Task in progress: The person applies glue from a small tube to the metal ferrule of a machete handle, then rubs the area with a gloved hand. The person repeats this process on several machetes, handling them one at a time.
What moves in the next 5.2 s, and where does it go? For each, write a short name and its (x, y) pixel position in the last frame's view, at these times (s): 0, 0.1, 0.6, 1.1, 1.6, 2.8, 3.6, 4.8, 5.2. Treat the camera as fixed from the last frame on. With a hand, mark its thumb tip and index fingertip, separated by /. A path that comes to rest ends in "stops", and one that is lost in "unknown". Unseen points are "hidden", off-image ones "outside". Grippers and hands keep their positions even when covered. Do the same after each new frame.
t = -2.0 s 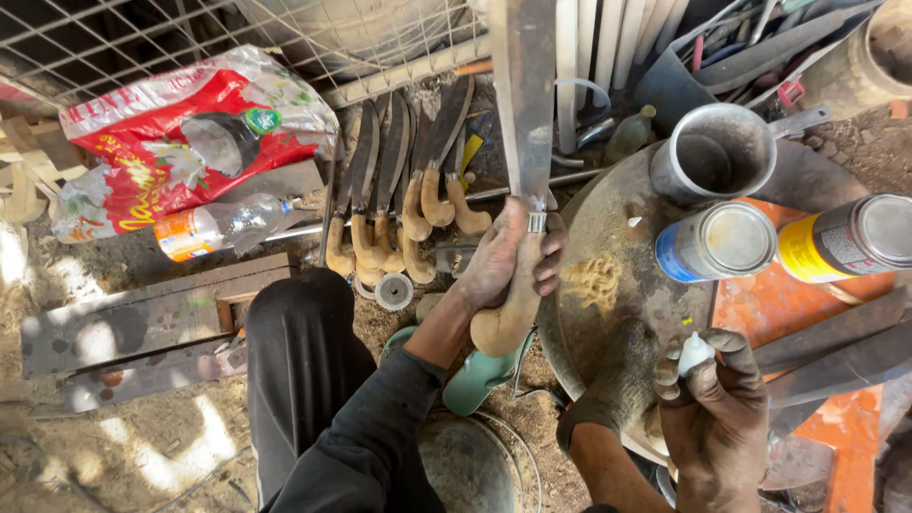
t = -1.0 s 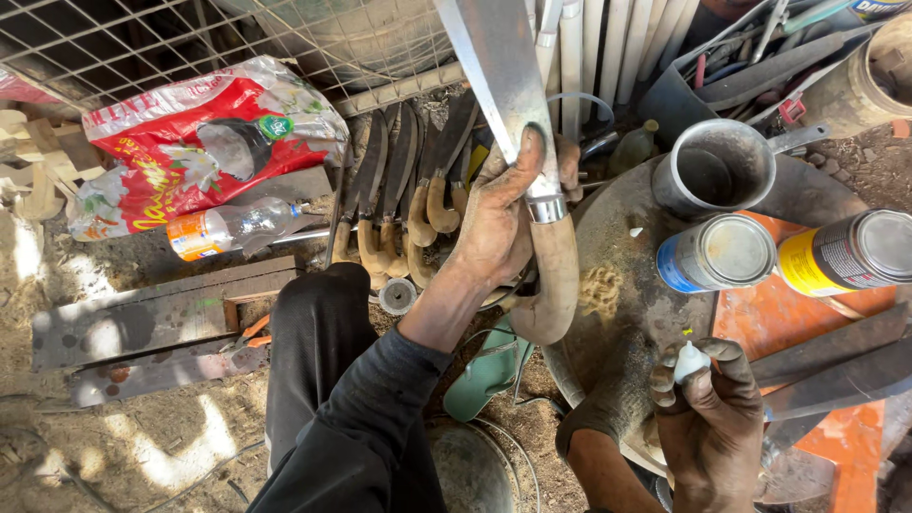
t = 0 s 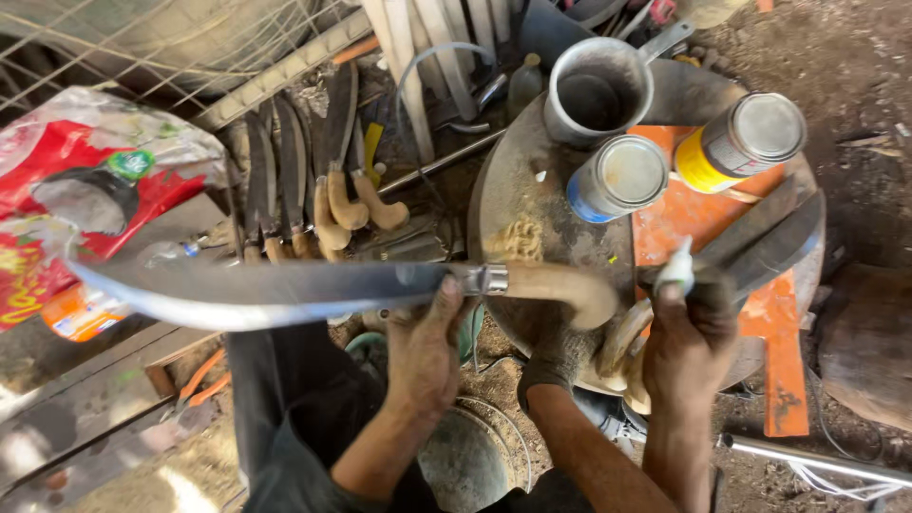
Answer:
machete with curved wooden handle: (356, 288) (389, 320) (439, 338) (421, 308) (414, 303) (425, 311) (439, 312) stops
small white glue tube with green label: (675, 268) (648, 262) (630, 238) (602, 244) (610, 235) (583, 218) stops
left hand: (452, 286)/(455, 282) (458, 301)/(465, 291) (486, 327)/(477, 294) (458, 289)/(458, 289) (447, 286)/(441, 267) (465, 285)/(464, 280) (478, 293)/(474, 275) (478, 292)/(469, 265) (470, 300)/(480, 281)
right hand: (667, 283)/(691, 266) (648, 264)/(656, 261) (623, 247)/(632, 241) (600, 254)/(600, 246) (599, 246)/(609, 239) (560, 234)/(563, 228) (507, 277)/(496, 259) (521, 265)/(517, 225) (580, 264)/(612, 249)

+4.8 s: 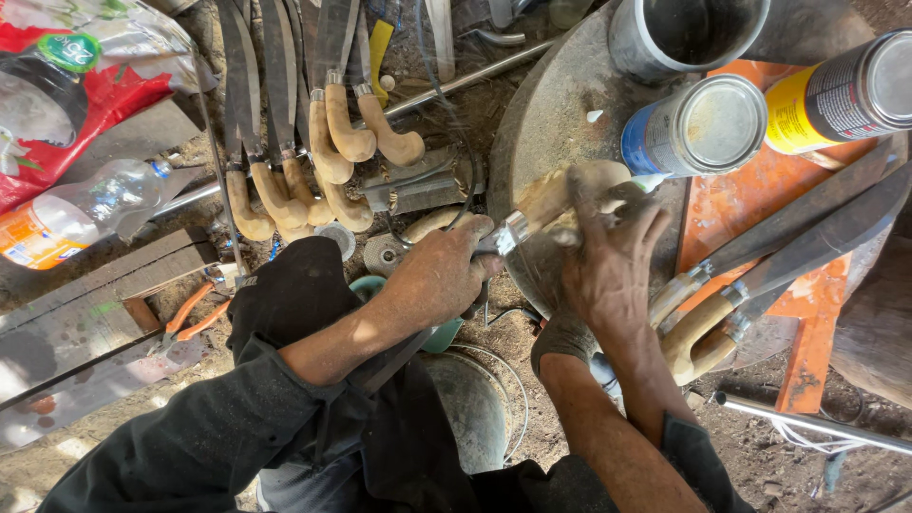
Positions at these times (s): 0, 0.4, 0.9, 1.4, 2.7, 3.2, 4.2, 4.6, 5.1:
machete with curved wooden handle: (453, 282) (457, 278) (469, 276) stops
small white glue tube with green label: (646, 182) (646, 182) (638, 213) (631, 246) (605, 239) (608, 243) (604, 242) (606, 235) (606, 232)
left hand: (504, 261)/(493, 225) (497, 272)/(507, 247) (507, 268)/(514, 246) (507, 269)/(515, 249) (511, 273)/(519, 253) (511, 271)/(519, 252) (510, 273)/(519, 250) (512, 273)/(520, 251) (511, 272)/(514, 240)
right hand: (554, 228)/(559, 182) (620, 228)/(659, 212) (622, 178)/(638, 175) (631, 258)/(647, 242) (615, 232)/(623, 236) (614, 235)/(623, 241) (619, 238)/(622, 238) (622, 236)/(623, 232) (632, 237)/(626, 221)

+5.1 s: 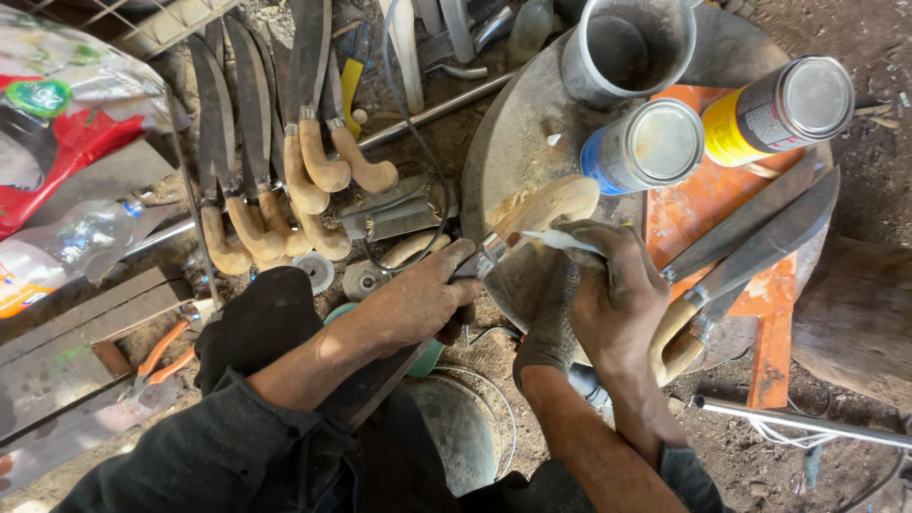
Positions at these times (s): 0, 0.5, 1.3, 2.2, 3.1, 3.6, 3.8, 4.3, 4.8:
small white glue tube with green label: (566, 242) (555, 247) (544, 239) (544, 249) (547, 235) (599, 227) (636, 219) (592, 201) (589, 195)
left hand: (481, 285)/(485, 255) (484, 284)/(490, 262) (484, 284)/(490, 262) (483, 283)/(485, 256) (484, 290)/(494, 267) (481, 285)/(490, 270) (474, 274)/(479, 255) stops
right hand: (591, 246)/(582, 231) (585, 243)/(586, 239) (583, 238)/(586, 234) (581, 251)/(580, 247) (592, 240)/(589, 235) (627, 234)/(641, 227) (637, 234)/(648, 225) (590, 214)/(606, 197) (536, 227)/(538, 214)

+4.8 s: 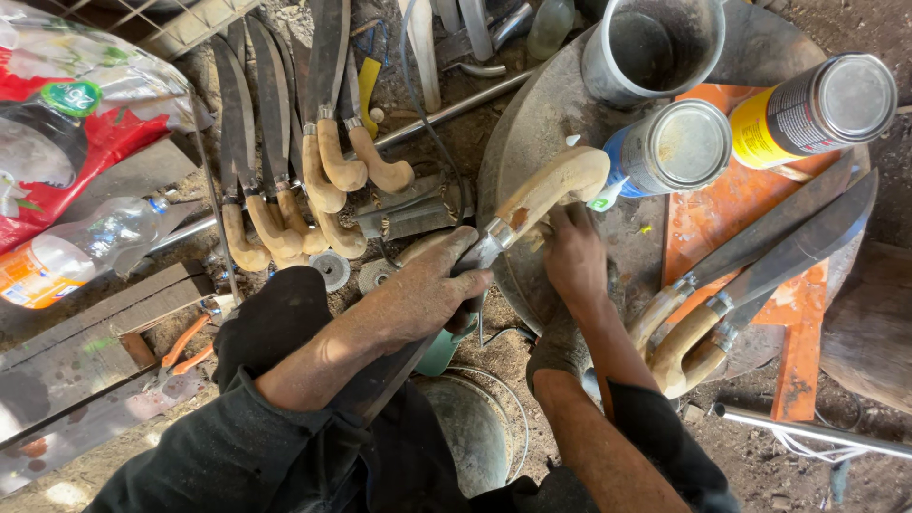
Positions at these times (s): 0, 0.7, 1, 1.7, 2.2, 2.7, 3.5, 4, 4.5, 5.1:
machete with curved wooden handle: (449, 285) (445, 296) (438, 296) (446, 294) (449, 296) (444, 295) (431, 312) (402, 287) (810, 272) (784, 343)
left hand: (488, 275)/(488, 251) (501, 282)/(493, 256) (498, 283)/(494, 263) (494, 282)/(493, 257) (493, 277)/(494, 259) (486, 276)/(489, 255) (477, 283)/(476, 282) (430, 274)/(440, 254) (533, 238)/(589, 193) (235, 226)/(233, 224)
right hand: (551, 229)/(553, 215) (544, 222)/(539, 218) (532, 262)/(522, 234) (537, 262)/(533, 222) (520, 294)/(521, 247) (522, 264)/(526, 220) (567, 242)/(556, 184) (517, 279)/(547, 202) (653, 335)/(666, 316) (449, 346)/(446, 328)

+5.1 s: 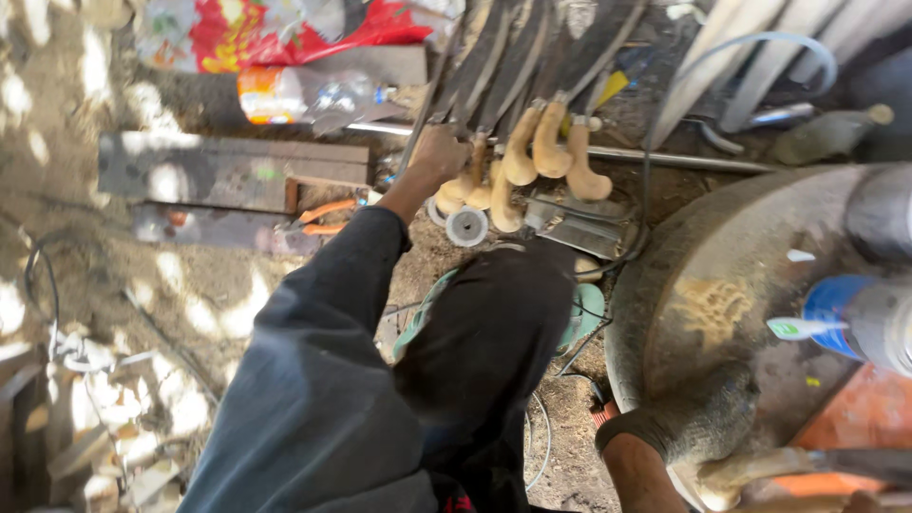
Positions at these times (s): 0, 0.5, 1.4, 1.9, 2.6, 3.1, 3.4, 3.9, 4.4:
machete with wooden handle and dark ferrule: (429, 97) (446, 114) (748, 114) (825, 179) (742, 125) (748, 147) (769, 168) (791, 141) (861, 174)
left hand: (472, 143)/(469, 139) (421, 165)/(413, 154) (708, 201)/(705, 190) (833, 228)/outside (784, 184)/(764, 166) (776, 174)/(755, 168) (782, 184)/(762, 177) (800, 168)/(781, 166) (832, 223)/(846, 214)
right hand: (573, 365)/(578, 348) (581, 354)/(589, 345) outside/(817, 408) (756, 465)/(765, 384) (765, 398)/(726, 338) (764, 438)/(735, 342) (713, 422)/(693, 360) (711, 405)/(731, 324) (631, 400)/(712, 320)

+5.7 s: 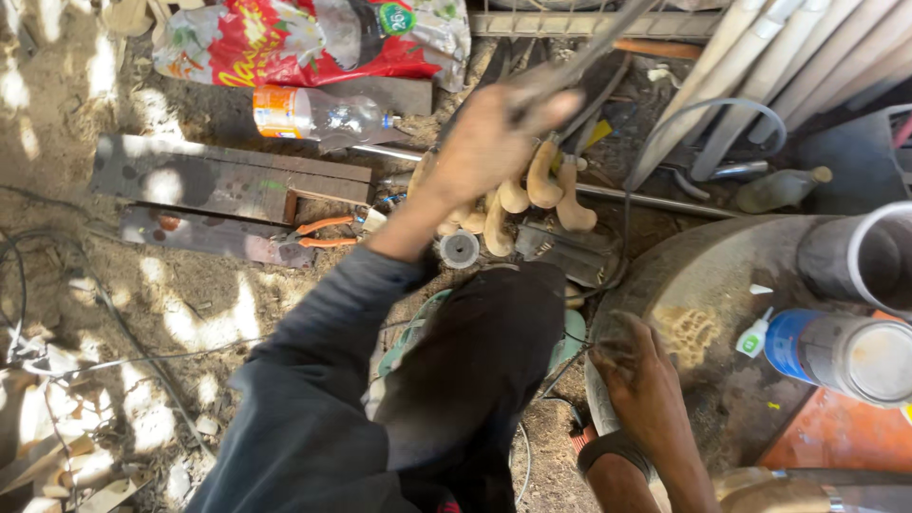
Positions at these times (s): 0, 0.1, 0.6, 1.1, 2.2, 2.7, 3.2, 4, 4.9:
machete with wooden handle and dark ferrule: (549, 83) (504, 102) (425, 121) (432, 127) (423, 144) stops
machete with curved wooden handle: (460, 126) (460, 126) (460, 126) (460, 126) (473, 183) (465, 181) (450, 192) (610, 13) (620, 82)
left hand: (567, 112)/(566, 92) (484, 137)/(481, 125) (402, 150)/(397, 151) (438, 149)/(429, 129) (437, 234)/(446, 246) (435, 218)/(444, 240) (436, 244)/(424, 247) (647, 124)/(671, 145) (604, 62)/(679, 103)
right hand: (596, 357)/(619, 311) (596, 356)/(613, 317) (602, 357)/(606, 319) (610, 358)/(612, 323) (605, 364)/(600, 336) (607, 370)/(602, 351) (587, 366)/(580, 337) (633, 352)/(672, 269) (667, 343)/(703, 296)

